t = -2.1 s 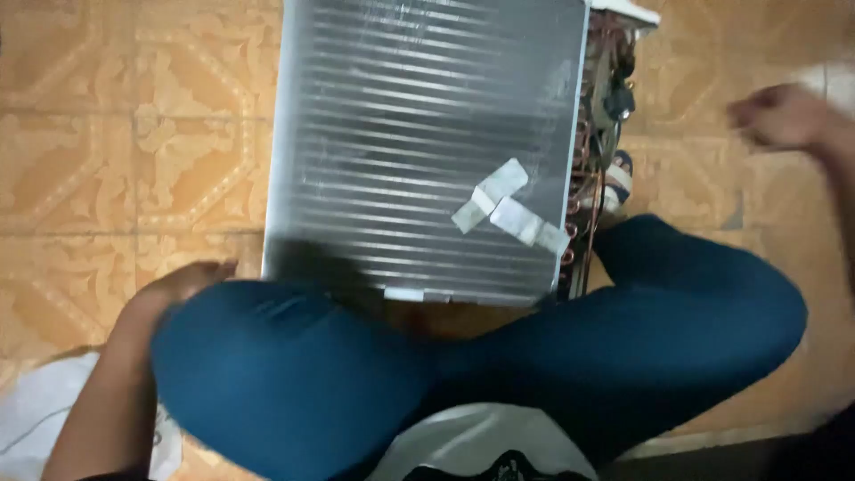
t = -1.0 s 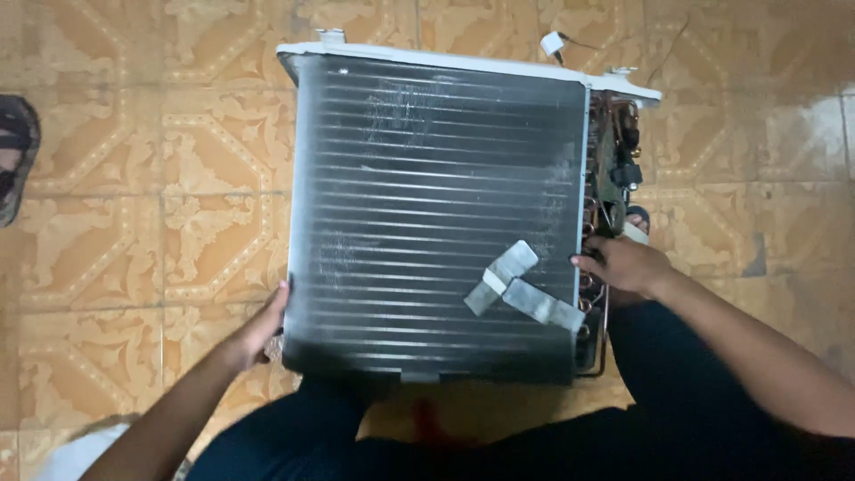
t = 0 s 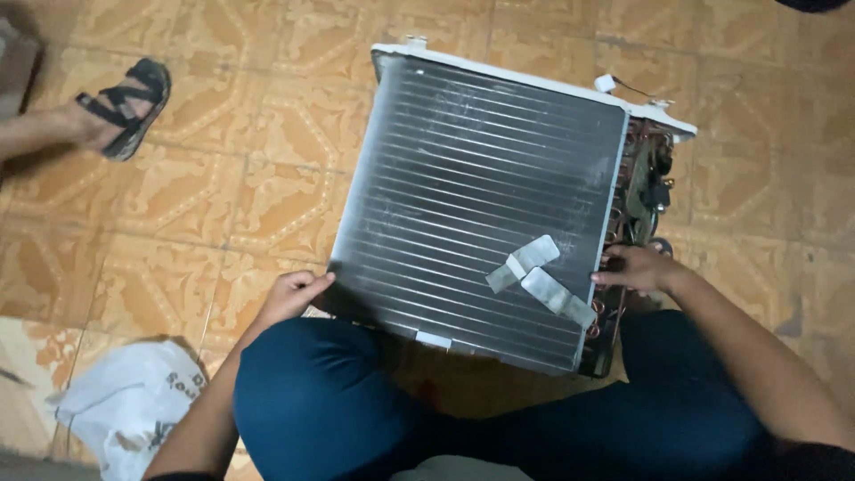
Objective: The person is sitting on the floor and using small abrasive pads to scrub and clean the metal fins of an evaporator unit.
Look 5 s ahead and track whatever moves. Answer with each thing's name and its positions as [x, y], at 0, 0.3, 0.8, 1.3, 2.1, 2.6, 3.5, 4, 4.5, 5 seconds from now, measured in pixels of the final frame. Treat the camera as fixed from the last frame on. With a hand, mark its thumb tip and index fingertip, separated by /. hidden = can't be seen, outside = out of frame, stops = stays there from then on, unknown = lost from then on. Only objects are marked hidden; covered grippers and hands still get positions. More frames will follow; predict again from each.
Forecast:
finned evaporator unit with copper tubes: [492, 211] [481, 208] [480, 206] [483, 198] [487, 199] [482, 188] [502, 196] [500, 188] [490, 191] [495, 210]
left hand: [334, 282]/[322, 301] [317, 327]/[325, 276] [319, 317]/[326, 281] [324, 316]/[328, 278] [322, 307]/[325, 267] [307, 338]/[297, 330] [221, 319]/[240, 314] [364, 277]/[363, 245] [352, 281]/[358, 253] [353, 316]/[361, 291]
right hand: [592, 278]/[610, 259] [603, 286]/[605, 248] [613, 250]/[608, 246] [618, 254]/[619, 257] [615, 246]/[618, 253] [615, 242]/[618, 249] [624, 254]/[626, 240] [626, 246]/[628, 229] [618, 235]/[613, 218] [627, 247]/[625, 242]

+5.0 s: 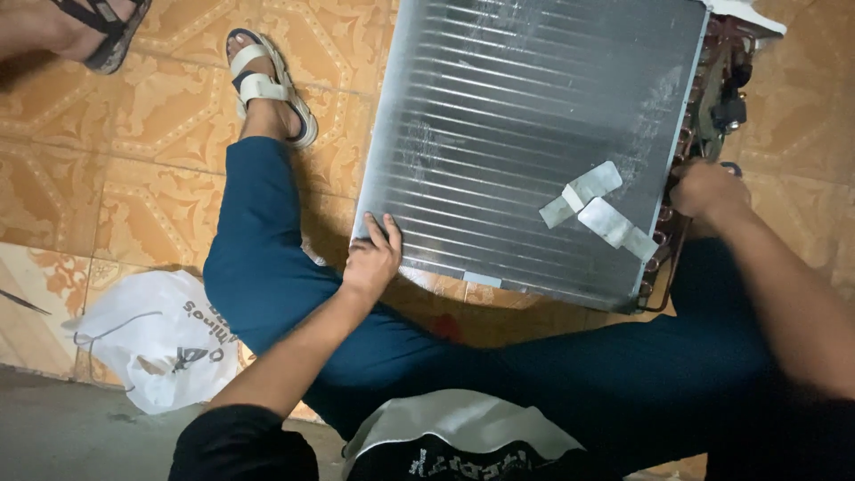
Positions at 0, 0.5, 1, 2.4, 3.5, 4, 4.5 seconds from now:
finned evaporator unit with copper tubes: [540, 136] [536, 146] [542, 145] [548, 158] stops
small gray metallic pad: [580, 194] [580, 194] [580, 194] [411, 185] [413, 191] stops
small gray metallic pad: [617, 228] [617, 228] [617, 228] [486, 164] [465, 205] stops
left hand: [371, 239]/[382, 214] [367, 259]/[379, 237] [385, 268]/[380, 239] [386, 189]/[388, 189] [393, 193]/[404, 164] [399, 194]/[404, 166] [403, 195]/[408, 166]
right hand: [683, 194]/[680, 187] [682, 207]/[674, 194] [690, 208]/[690, 212] [490, 143]/[482, 138] [461, 194]/[461, 186] stops

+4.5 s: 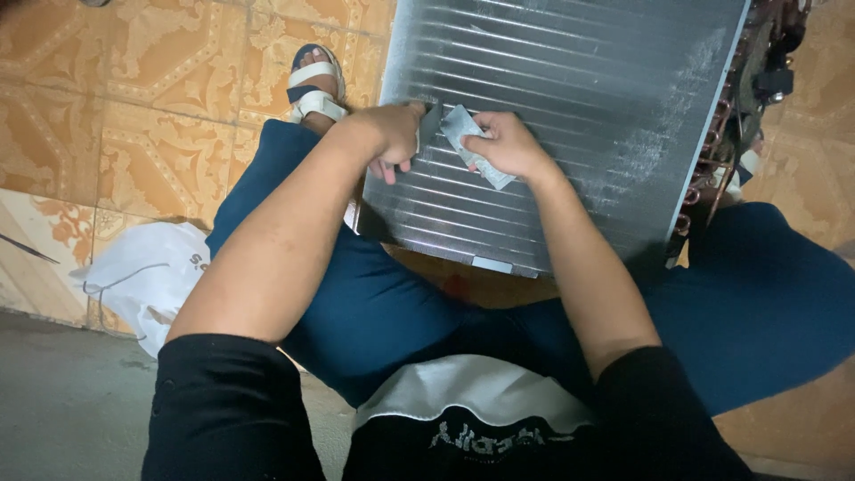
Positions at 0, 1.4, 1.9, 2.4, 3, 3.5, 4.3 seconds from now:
small gray metallic pad: [425, 127] [421, 119] [407, 119] [415, 113] stops
small gray metallic pad: [476, 146] [475, 143] [474, 120] [463, 133] [465, 136] stops
left hand: [407, 141]/[413, 113] [386, 148]/[399, 116] [370, 150]/[382, 109] [379, 137]/[391, 108] [383, 147]/[402, 105] [387, 144]/[403, 100] [395, 144]/[402, 112]
right hand: [465, 142]/[462, 133] [469, 134]/[467, 130] [470, 112]/[478, 115] [459, 134]/[483, 136] [464, 132]/[466, 137] [456, 130]/[458, 130] [457, 134]/[455, 139]

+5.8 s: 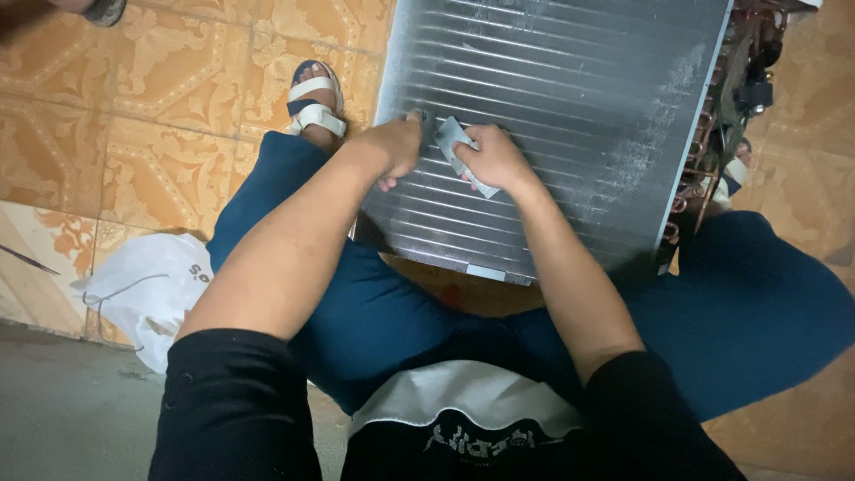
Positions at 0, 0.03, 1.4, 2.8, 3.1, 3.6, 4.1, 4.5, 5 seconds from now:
small gray metallic pad: [464, 155] [464, 155] [478, 138] [472, 149] [469, 150] [466, 149] stops
left hand: [405, 150]/[409, 118] [405, 151]/[409, 119] [379, 147]/[387, 133] [389, 137]/[393, 116] [382, 143]/[397, 122] [387, 151]/[409, 109] [374, 162]/[403, 120] [378, 166]/[406, 109] [381, 167]/[408, 115]
right hand: [456, 149]/[455, 154] [456, 149]/[455, 154] [466, 138]/[472, 135] [461, 142]/[474, 145] [463, 142]/[475, 152] [458, 140]/[465, 144] [457, 137]/[467, 148] [454, 141]/[459, 147] [451, 142]/[458, 151]

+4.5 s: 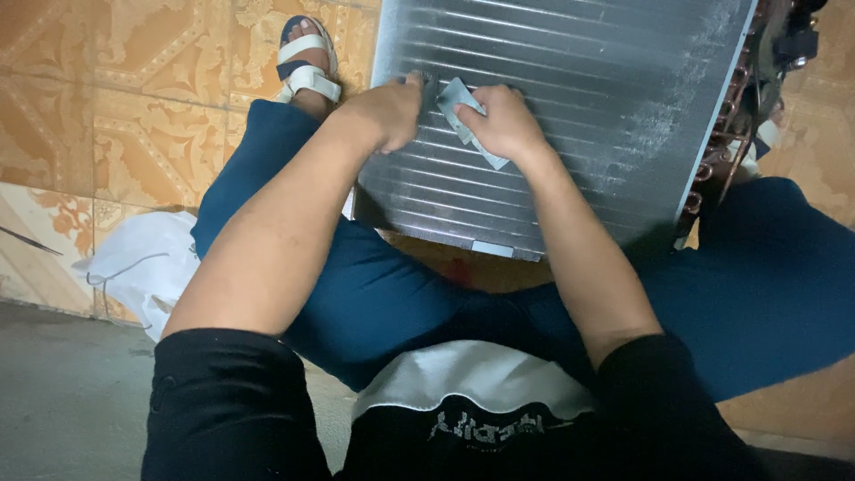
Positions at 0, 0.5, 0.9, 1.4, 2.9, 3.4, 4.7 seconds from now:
small gray metallic pad: [425, 95] [426, 95] [397, 72] [393, 91] [370, 84] [397, 110] [407, 130]
small gray metallic pad: [470, 122] [469, 121] [479, 104] [477, 108] [481, 109] [485, 112] [466, 152]
left hand: [381, 138]/[409, 75] [384, 140]/[412, 81] [364, 99]/[380, 62] [352, 113]/[371, 92] [368, 104]/[364, 74] [396, 124]/[393, 104] [407, 133]/[400, 105]
right hand: [462, 109]/[467, 116] [459, 110]/[466, 121] [474, 94]/[475, 95] [470, 99]/[472, 93] [480, 110]/[493, 122] [483, 107]/[491, 120] [458, 141]/[459, 126]

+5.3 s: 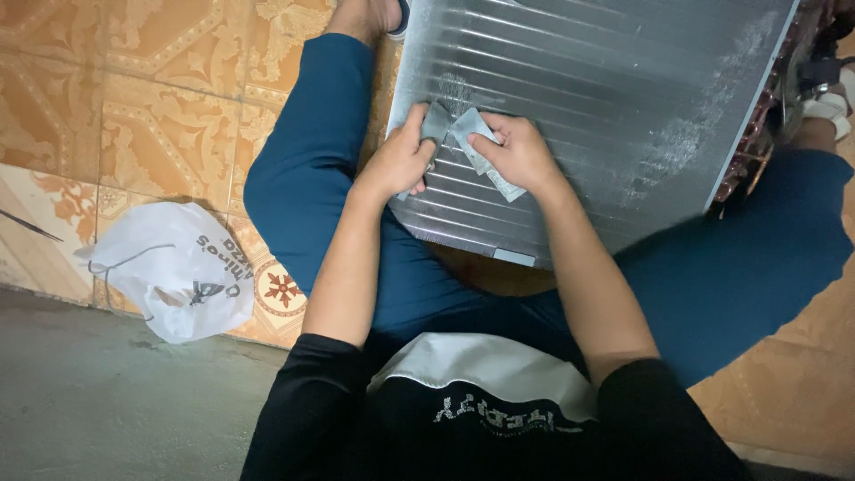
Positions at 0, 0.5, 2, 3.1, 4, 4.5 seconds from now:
left hand: [424, 144]/[432, 120] [426, 147]/[433, 123] [408, 134]/[407, 102] [425, 151]/[429, 122] [426, 154]/[429, 127] [412, 146]/[416, 119]

